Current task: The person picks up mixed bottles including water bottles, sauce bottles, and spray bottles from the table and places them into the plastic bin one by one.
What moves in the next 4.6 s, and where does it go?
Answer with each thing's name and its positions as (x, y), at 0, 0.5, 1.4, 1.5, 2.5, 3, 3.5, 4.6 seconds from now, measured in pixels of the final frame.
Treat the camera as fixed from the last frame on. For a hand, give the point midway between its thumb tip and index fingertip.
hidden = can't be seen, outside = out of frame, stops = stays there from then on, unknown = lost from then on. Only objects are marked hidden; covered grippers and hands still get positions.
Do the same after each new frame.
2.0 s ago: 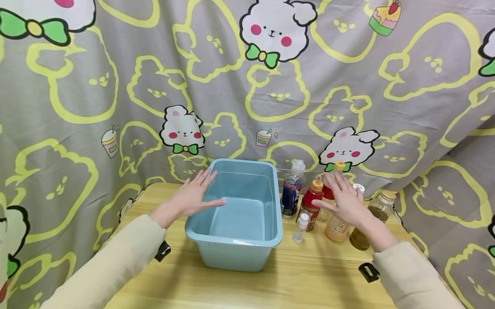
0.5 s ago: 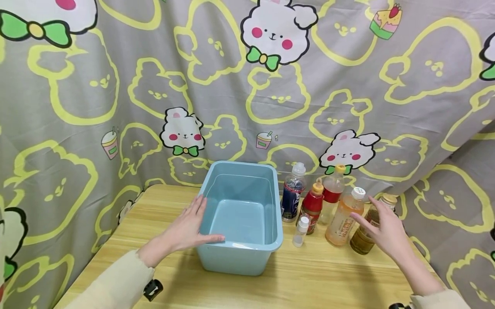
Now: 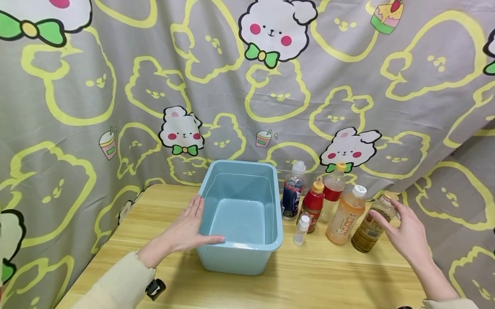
olive-green bottle with gold cap: (374, 224) (374, 224) (374, 225) (374, 224) (374, 224) (375, 227) (372, 235) (353, 244)
right hand: (387, 205) (398, 203) (396, 199) (395, 199) (393, 200) (393, 204) (392, 210) (373, 216)

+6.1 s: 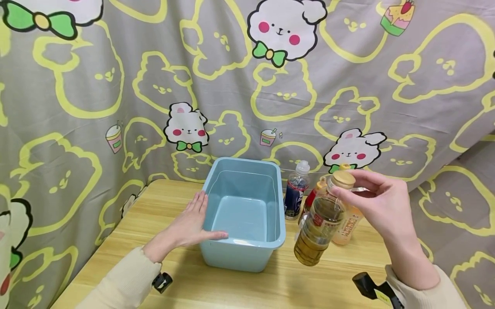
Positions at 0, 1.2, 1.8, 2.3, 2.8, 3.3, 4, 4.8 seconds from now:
olive-green bottle with gold cap: (322, 221) (292, 179) (277, 170) (267, 172) (256, 177) (247, 179) (240, 181) (235, 186)
right hand: (340, 182) (304, 135) (285, 131) (271, 138) (257, 145) (247, 149) (240, 153) (234, 159)

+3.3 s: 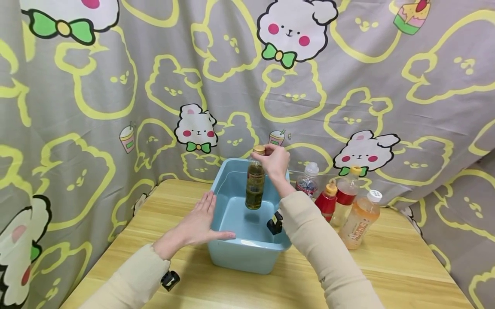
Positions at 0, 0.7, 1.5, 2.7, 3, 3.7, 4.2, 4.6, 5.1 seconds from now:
olive-green bottle with gold cap: (255, 180) (248, 182) (243, 186) stops
right hand: (256, 150) (249, 154) (243, 159) (240, 164) (240, 164) (242, 159) (244, 149) (244, 145) (252, 152)

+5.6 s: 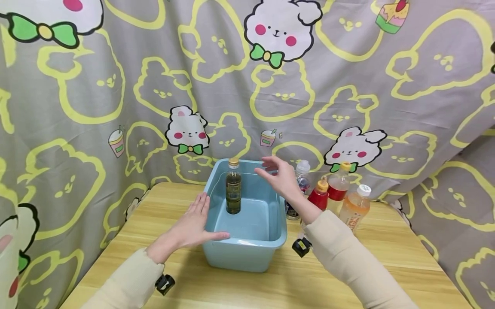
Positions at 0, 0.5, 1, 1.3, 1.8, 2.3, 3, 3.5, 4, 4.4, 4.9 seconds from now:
right hand: (258, 165) (277, 178) (291, 191) (298, 200) (306, 208) (311, 213) (310, 218) (309, 219) (310, 220) (313, 220) (317, 221)

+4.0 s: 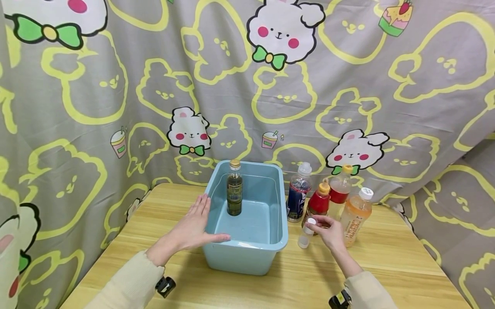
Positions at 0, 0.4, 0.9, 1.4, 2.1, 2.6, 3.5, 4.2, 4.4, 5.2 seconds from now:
small clear bottle with white cap: (307, 233) (308, 234) (310, 235) (308, 233) (305, 226) (299, 218) (265, 191) (246, 184) (241, 184) (232, 191)
right hand: (311, 222) (314, 223) (319, 223) (318, 221) (312, 212) (305, 202) (266, 173) (244, 168) (238, 169) (229, 179)

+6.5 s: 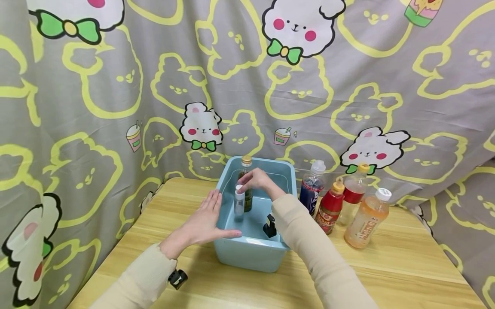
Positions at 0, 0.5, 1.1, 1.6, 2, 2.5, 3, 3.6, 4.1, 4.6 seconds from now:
small clear bottle with white cap: (240, 201) (239, 206) (238, 210) stops
right hand: (238, 189) (236, 194) (235, 198) (235, 201) (236, 202) (235, 200) (231, 192) (227, 178) (234, 168) (251, 162)

